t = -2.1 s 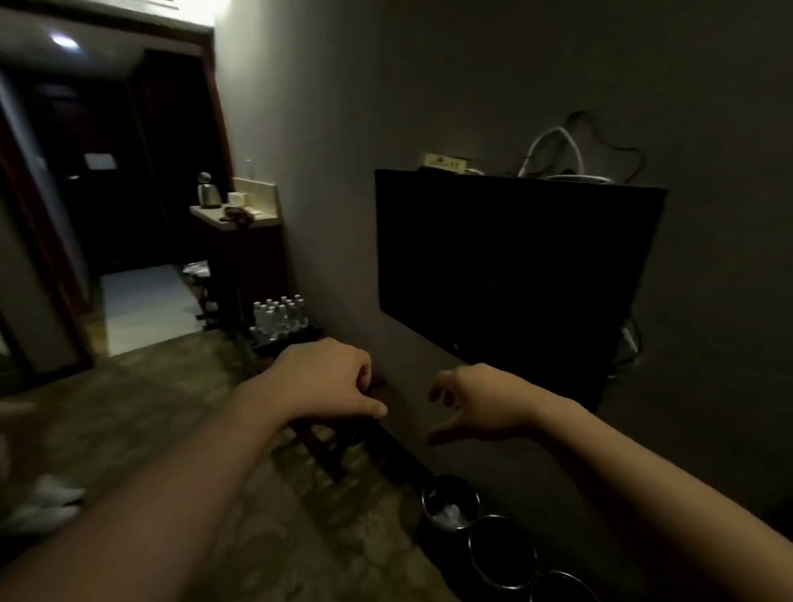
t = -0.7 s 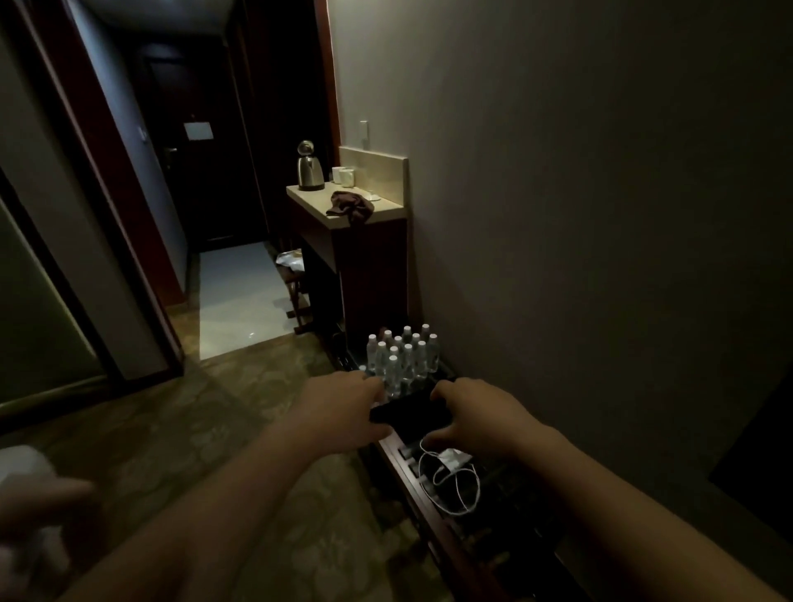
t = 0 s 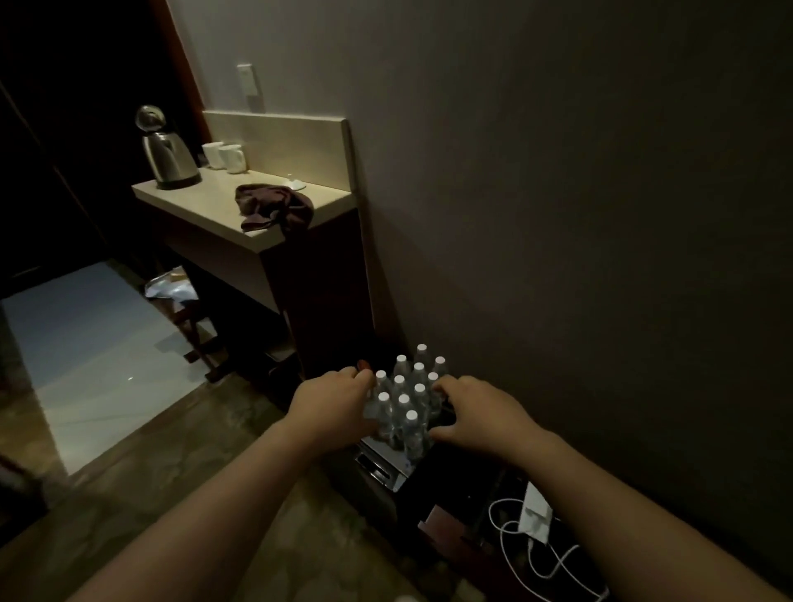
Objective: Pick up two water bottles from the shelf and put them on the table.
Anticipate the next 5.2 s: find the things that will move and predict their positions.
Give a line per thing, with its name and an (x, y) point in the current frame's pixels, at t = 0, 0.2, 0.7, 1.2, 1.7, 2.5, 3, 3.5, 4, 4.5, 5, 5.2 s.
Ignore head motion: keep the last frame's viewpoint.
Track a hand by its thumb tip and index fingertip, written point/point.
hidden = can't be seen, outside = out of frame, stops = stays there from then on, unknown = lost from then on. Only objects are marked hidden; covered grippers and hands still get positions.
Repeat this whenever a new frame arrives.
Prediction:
clear water bottle with white cap: (366, 406) (366, 406) (366, 406) (366, 406) (368, 406) (364, 398) (389, 345) (512, 422) hidden hidden hidden hidden
clear water bottle with white cap: (387, 418) (387, 418) (387, 418) (387, 418) (384, 415) (379, 411) (404, 375) (551, 494) hidden hidden hidden hidden
left hand: (389, 418)/(375, 377) (364, 371)/(360, 345) (348, 358)/(353, 342) (351, 402)/(362, 377) (364, 413)/(375, 393) (364, 402)/(372, 388) (386, 355)/(399, 332) (509, 446)/(555, 405) unknown
right hand: (428, 429)/(430, 389) (391, 379)/(397, 354) (366, 365)/(381, 354) (362, 401)/(385, 387) (371, 408)/(389, 396) (366, 401)/(384, 393) (383, 368)/(412, 353) (512, 467)/(596, 463) unknown

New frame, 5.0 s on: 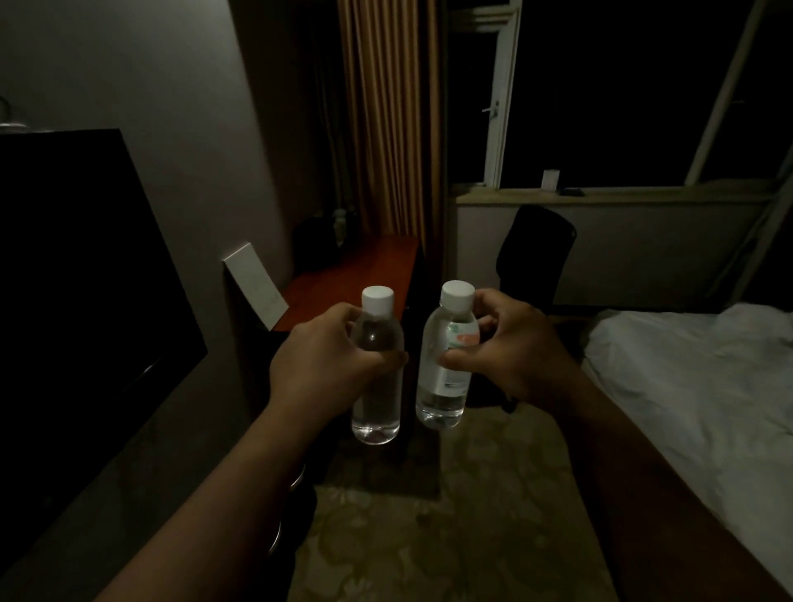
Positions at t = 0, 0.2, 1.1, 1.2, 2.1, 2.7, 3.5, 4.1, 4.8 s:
clear water bottle with white cap: (377, 366) (424, 302) (386, 210) (377, 206) (318, 215) (291, 252) (285, 276) stops
clear water bottle with white cap: (447, 355) (470, 290) (402, 206) (393, 201) (331, 204) (300, 243) (292, 266) stops
left hand: (407, 355)/(376, 316) (442, 290)/(417, 266) (396, 202)/(376, 198) (386, 199)/(366, 196) (322, 213)/(304, 210) (296, 253)/(285, 250) (290, 277)/(275, 276) (292, 268)/(268, 268) (314, 248)/(294, 249)
right hand: (440, 359)/(449, 301) (465, 293)/(465, 251) (398, 207)/(393, 192) (389, 204)/(385, 188) (330, 210)/(320, 200) (300, 249)/(289, 243) (294, 270)/(283, 266) (296, 260)/(281, 249) (317, 250)/(297, 245)

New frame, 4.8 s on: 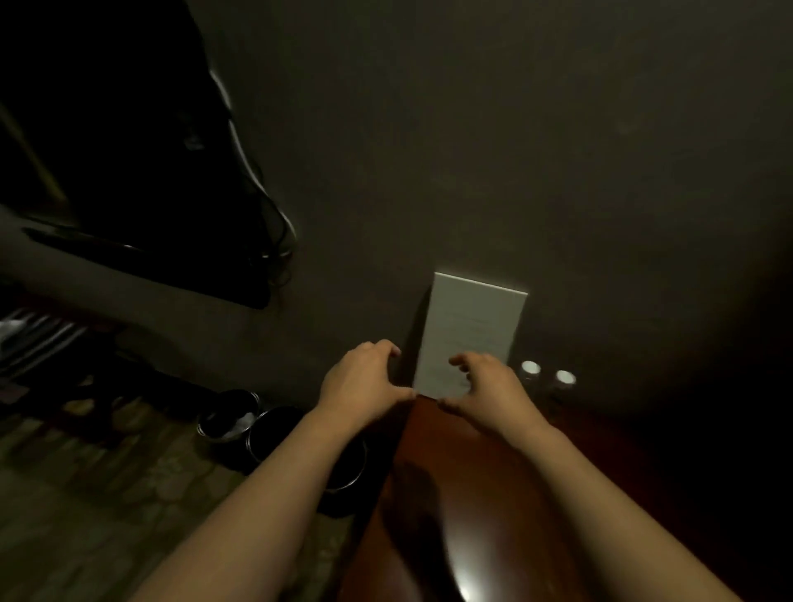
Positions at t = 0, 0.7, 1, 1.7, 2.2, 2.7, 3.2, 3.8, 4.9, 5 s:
left hand: (418, 390)/(399, 346) outside outside outside outside outside outside outside outside outside
right hand: (440, 403)/(448, 355) outside outside outside outside outside outside outside outside outside

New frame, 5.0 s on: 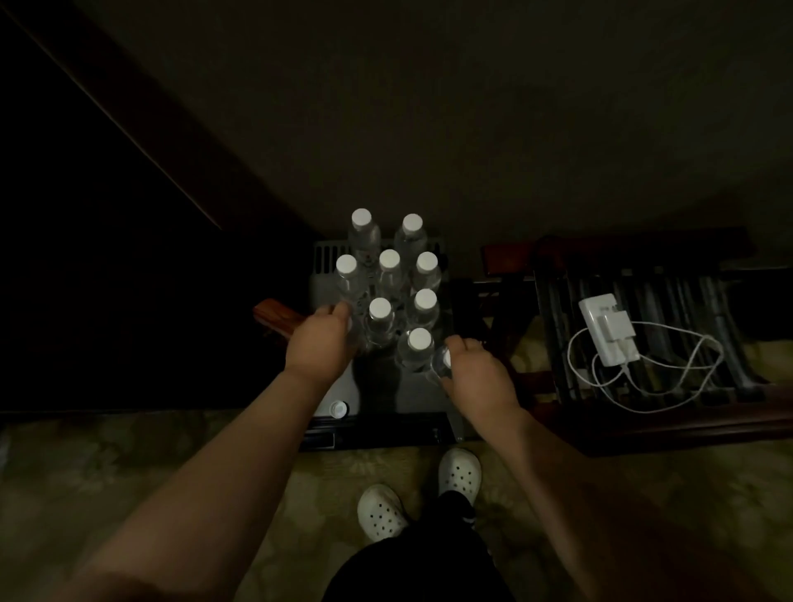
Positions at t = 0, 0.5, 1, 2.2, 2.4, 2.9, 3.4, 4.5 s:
clear water bottle with white cap: (348, 329) (355, 347) (558, 331) hidden hidden hidden hidden hidden
clear water bottle with white cap: (444, 362) (450, 371) (653, 404) hidden hidden hidden hidden hidden
left hand: (358, 346)/(346, 313) (360, 359)/(352, 332) (601, 380)/(604, 282) unknown
right hand: (449, 371)/(449, 342) (448, 383)/(455, 356) (673, 433)/(706, 372) unknown

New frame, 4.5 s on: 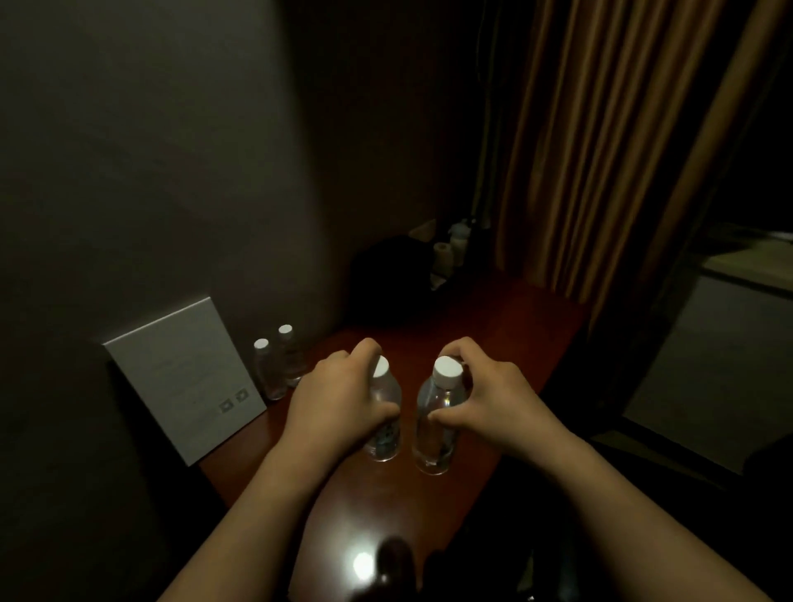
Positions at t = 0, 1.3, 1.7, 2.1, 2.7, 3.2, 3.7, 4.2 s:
clear water bottle with white cap: (383, 410) (321, 334) (318, 340) (317, 341) (310, 343) (310, 343) (310, 343) hidden
clear water bottle with white cap: (440, 416) (335, 316) (330, 320) (327, 323) (327, 327) (327, 327) hidden hidden
left hand: (400, 404)/(382, 357) (327, 319)/(311, 310) (322, 325)/(305, 316) (316, 326)/(299, 317) (319, 314)/(295, 306) (278, 402)/(241, 398) outside unknown
right hand: (431, 419)/(439, 363) (337, 320)/(328, 306) (331, 324)/(323, 311) (329, 325)/(314, 312) (330, 300)/(313, 289) (288, 400)/(255, 385) outside unknown

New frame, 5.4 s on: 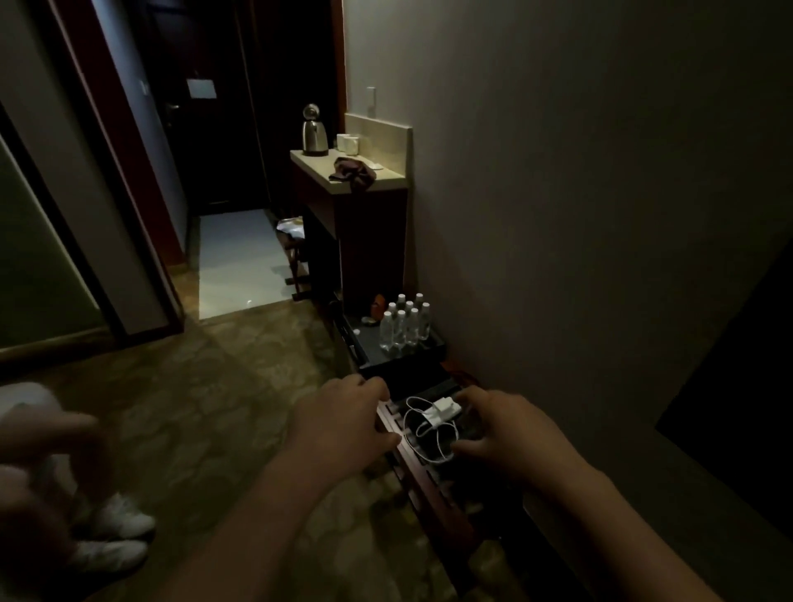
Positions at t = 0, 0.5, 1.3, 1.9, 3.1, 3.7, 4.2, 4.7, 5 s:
clear water bottle with white cap: (387, 329) (387, 329) (387, 329) (387, 329) (389, 324) (390, 269) (372, 244) (359, 291) (401, 346)
clear water bottle with white cap: (400, 330) (400, 330) (400, 330) (400, 330) (385, 327) (388, 283) (373, 263) (339, 323) (369, 398)
left hand: (406, 430)/(393, 388) (359, 290)/(356, 270) (362, 239)/(370, 229) (381, 276)/(393, 273) (385, 311)/(391, 307) (382, 254)/(391, 249) (357, 227)/(365, 220) (335, 265)/(353, 259) (373, 315)/(392, 307)
right hand: (447, 444)/(446, 398) (380, 289)/(386, 272) (376, 244)/(387, 237) (382, 279)/(395, 280) (377, 318)/(391, 318) (377, 268)/(394, 269) (357, 239)/(373, 236) (327, 283)/(336, 287) (360, 348)/(370, 361)

